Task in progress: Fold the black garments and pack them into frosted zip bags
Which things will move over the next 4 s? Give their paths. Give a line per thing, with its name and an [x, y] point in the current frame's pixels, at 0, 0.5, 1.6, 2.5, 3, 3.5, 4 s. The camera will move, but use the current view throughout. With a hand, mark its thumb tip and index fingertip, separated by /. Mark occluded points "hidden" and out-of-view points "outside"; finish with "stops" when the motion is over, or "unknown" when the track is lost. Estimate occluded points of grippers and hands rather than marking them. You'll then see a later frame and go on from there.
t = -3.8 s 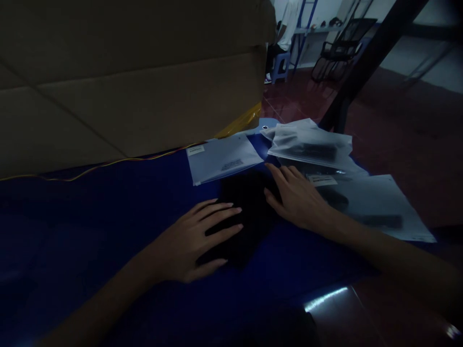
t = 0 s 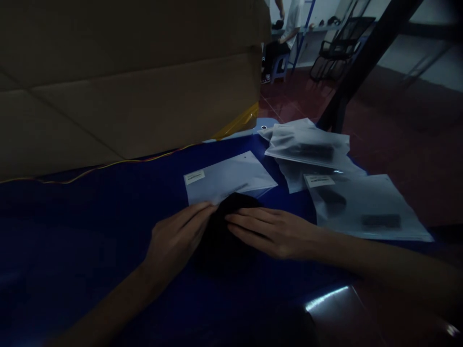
black garment: [226, 234] [225, 239] [232, 230] [233, 212] [235, 196] [241, 199] [242, 204]
frosted zip bag: [229, 180] [226, 184] [232, 189] [238, 191] [241, 189] [244, 194] [248, 200]
left hand: [208, 216]/[215, 208] [210, 217]/[217, 211] [217, 222]/[224, 219] [214, 224]/[224, 222] [215, 231]/[235, 219] [213, 232]/[229, 222] [226, 248]/[248, 235]
right hand: [248, 234]/[229, 229] [258, 217]/[223, 212] [248, 229]/[233, 224] [242, 237]/[230, 229] [249, 216]/[236, 205] [241, 244]/[240, 237] [243, 257]/[249, 258]

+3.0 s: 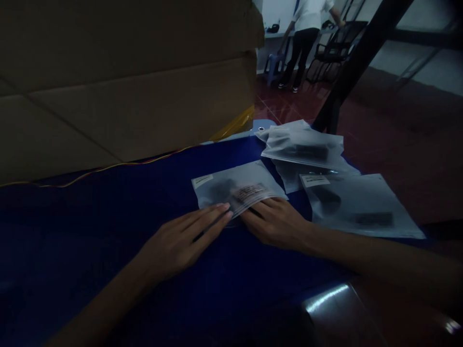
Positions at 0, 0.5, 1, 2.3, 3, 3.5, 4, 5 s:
black garment: [231, 198] [236, 200] [238, 205] [228, 178] [240, 156] stops
frosted zip bag: [237, 190] [240, 195] [243, 201] [228, 174] [240, 154] [242, 155] [242, 155] [238, 157]
left hand: [212, 232]/[232, 220] [210, 233]/[226, 223] [223, 248]/[243, 235] [196, 200]/[199, 200] [218, 226]/[225, 196] stops
right hand: [245, 217]/[233, 206] [237, 245]/[236, 238] [239, 257]/[245, 258] [277, 189]/[265, 188] [245, 195]/[240, 169] [237, 244]/[224, 204] [238, 243]/[224, 204] [242, 212]/[246, 178]

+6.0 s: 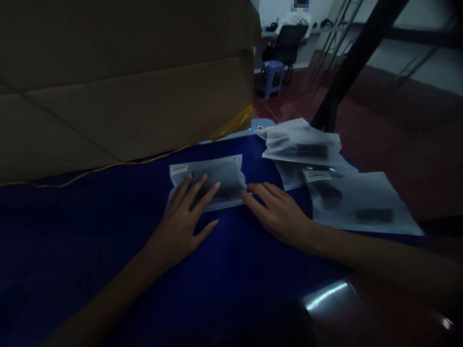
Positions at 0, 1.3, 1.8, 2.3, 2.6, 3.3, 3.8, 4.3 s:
black garment: [212, 184] [217, 182] [222, 175] [220, 185] [220, 184] [220, 199] [230, 223] [228, 263]
frosted zip bag: [208, 183] [215, 182] [222, 172] [218, 183] [218, 181] [223, 194] [233, 197] [227, 184]
left hand: [216, 218]/[218, 185] [198, 202]/[211, 201] [177, 197]/[186, 199] [201, 215]/[195, 203] [198, 207]/[196, 203] [216, 230]/[224, 228] [219, 232]/[225, 200] [213, 217]/[218, 193]
right hand: [257, 202]/[241, 195] [255, 209]/[246, 210] [270, 191]/[262, 196] [266, 190]/[259, 187] [260, 192]/[258, 186] [245, 212]/[228, 200] [240, 233]/[235, 228] [242, 285]/[238, 278]

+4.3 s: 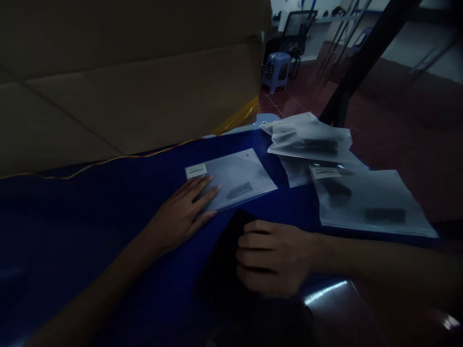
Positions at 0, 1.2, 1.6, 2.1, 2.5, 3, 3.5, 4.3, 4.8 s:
black garment: [231, 260] [230, 238] [243, 225] [242, 219] [241, 215] [229, 199] [229, 198] [235, 244] [231, 233]
frosted zip bag: [230, 179] [227, 155] stops
left hand: [215, 212]/[221, 188] [195, 205]/[209, 173] [228, 237]/[219, 179] [223, 238]/[234, 213] [220, 267]/[229, 243] [197, 205]/[193, 199] [189, 192]/[191, 181] unknown
right hand: [245, 282]/[240, 275] [249, 237]/[242, 235] [256, 188]/[249, 174] [247, 220]/[235, 214] [271, 190]/[256, 180] [288, 183]/[258, 150] [272, 179]/[263, 163] [326, 271]/[312, 259] [274, 229]/[272, 227]

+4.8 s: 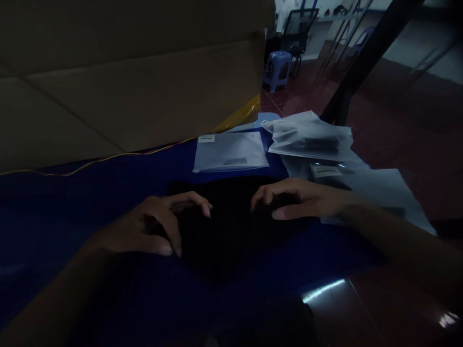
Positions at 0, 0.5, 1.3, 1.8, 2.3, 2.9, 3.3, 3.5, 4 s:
black garment: [233, 229] [240, 246] [233, 227] stops
right hand: [276, 226]/[274, 224] [273, 236]/[276, 234] [263, 225]/[249, 222] [256, 206]/[240, 188] [251, 212]/[239, 184] stops

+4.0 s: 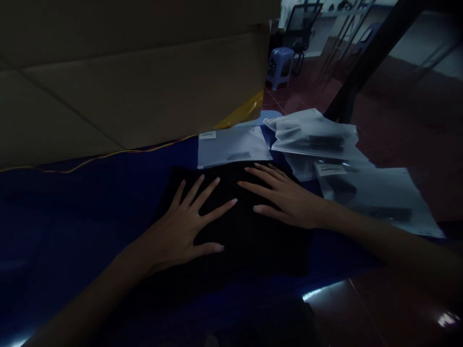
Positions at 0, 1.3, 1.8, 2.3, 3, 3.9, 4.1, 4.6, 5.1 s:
black garment: [234, 224] [236, 218] [235, 224] [229, 200] [230, 196] [234, 196] [235, 196] [240, 200] [243, 198]
right hand: [255, 212]/[239, 183] [298, 245]/[292, 247] [285, 227]/[282, 233] [275, 160]/[277, 164] [258, 213]/[239, 185] [262, 191]/[247, 174] [263, 188]/[250, 169] [264, 190]/[256, 177] [274, 180]/[262, 171]

